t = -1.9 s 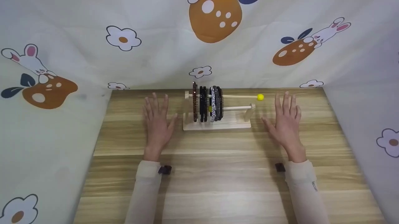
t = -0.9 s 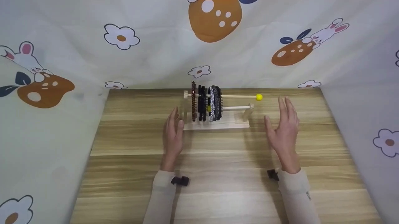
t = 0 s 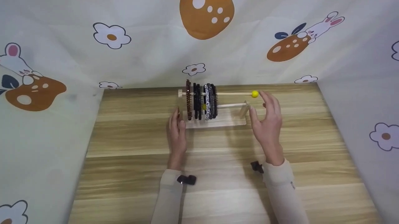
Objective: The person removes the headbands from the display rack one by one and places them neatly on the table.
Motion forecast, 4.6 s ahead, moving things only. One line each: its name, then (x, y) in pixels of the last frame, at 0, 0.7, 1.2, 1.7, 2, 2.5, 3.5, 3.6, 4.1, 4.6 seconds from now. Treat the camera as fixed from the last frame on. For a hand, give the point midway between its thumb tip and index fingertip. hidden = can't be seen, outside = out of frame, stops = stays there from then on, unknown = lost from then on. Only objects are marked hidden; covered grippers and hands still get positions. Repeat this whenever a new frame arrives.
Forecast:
black toothed headband: (216, 100) (216, 100) (216, 100) (216, 100) (216, 100) (216, 100) (223, 99) (224, 99) (230, 99) (234, 98)
right hand: (253, 100) (232, 99) (221, 105) (213, 108) (213, 108) (214, 107) (225, 104) (227, 104) (234, 102) (239, 101)

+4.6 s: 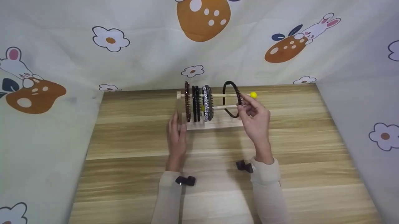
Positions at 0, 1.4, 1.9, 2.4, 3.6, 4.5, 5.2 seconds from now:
black toothed headband: (233, 99) (244, 94) (248, 92) (254, 90) (269, 91) (272, 93) (273, 98)
right hand: (237, 102) (250, 98) (255, 97) (261, 96) (273, 100) (272, 108) (273, 114)

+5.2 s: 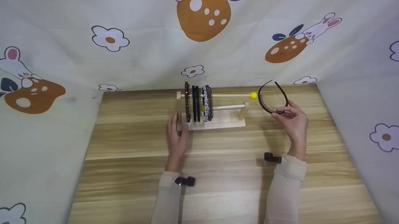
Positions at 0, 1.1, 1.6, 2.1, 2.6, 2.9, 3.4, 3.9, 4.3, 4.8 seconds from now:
black toothed headband: (273, 98) (266, 105) (261, 110) (259, 112) stops
right hand: (273, 114) (267, 122) (263, 126) (262, 127) (261, 129) (261, 128) (263, 124) (270, 115) (276, 109) (264, 104)

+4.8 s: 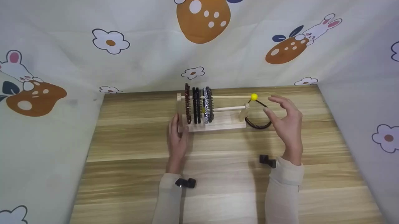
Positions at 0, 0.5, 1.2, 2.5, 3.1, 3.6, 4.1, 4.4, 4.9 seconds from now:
right hand: (265, 105) (257, 104) (243, 105) (218, 112) (212, 111) (210, 111) (210, 112) (211, 112) (213, 111)

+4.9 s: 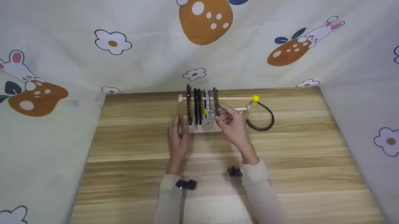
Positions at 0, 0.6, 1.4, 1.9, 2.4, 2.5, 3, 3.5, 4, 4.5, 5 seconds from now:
gray rhinestone headband: (216, 104) (219, 104) (224, 104) (229, 102) (231, 102) (232, 102) (235, 100) (239, 99) (245, 98) (252, 96) (256, 96)
right hand: (214, 113) (218, 111) (224, 110) (228, 108) (232, 107) (233, 107) (237, 106) (242, 104) (248, 104) (255, 102) (259, 102)

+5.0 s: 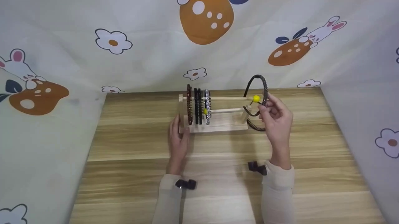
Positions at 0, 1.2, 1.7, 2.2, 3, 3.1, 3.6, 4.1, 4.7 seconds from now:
gray rhinestone headband: (256, 96) (268, 95) (270, 96) (272, 101) (281, 101) (282, 102) (282, 106) (286, 107) (288, 107)
right hand: (260, 102) (271, 101) (274, 102) (276, 107) (281, 111) (282, 113) (286, 119) (291, 122) (292, 126)

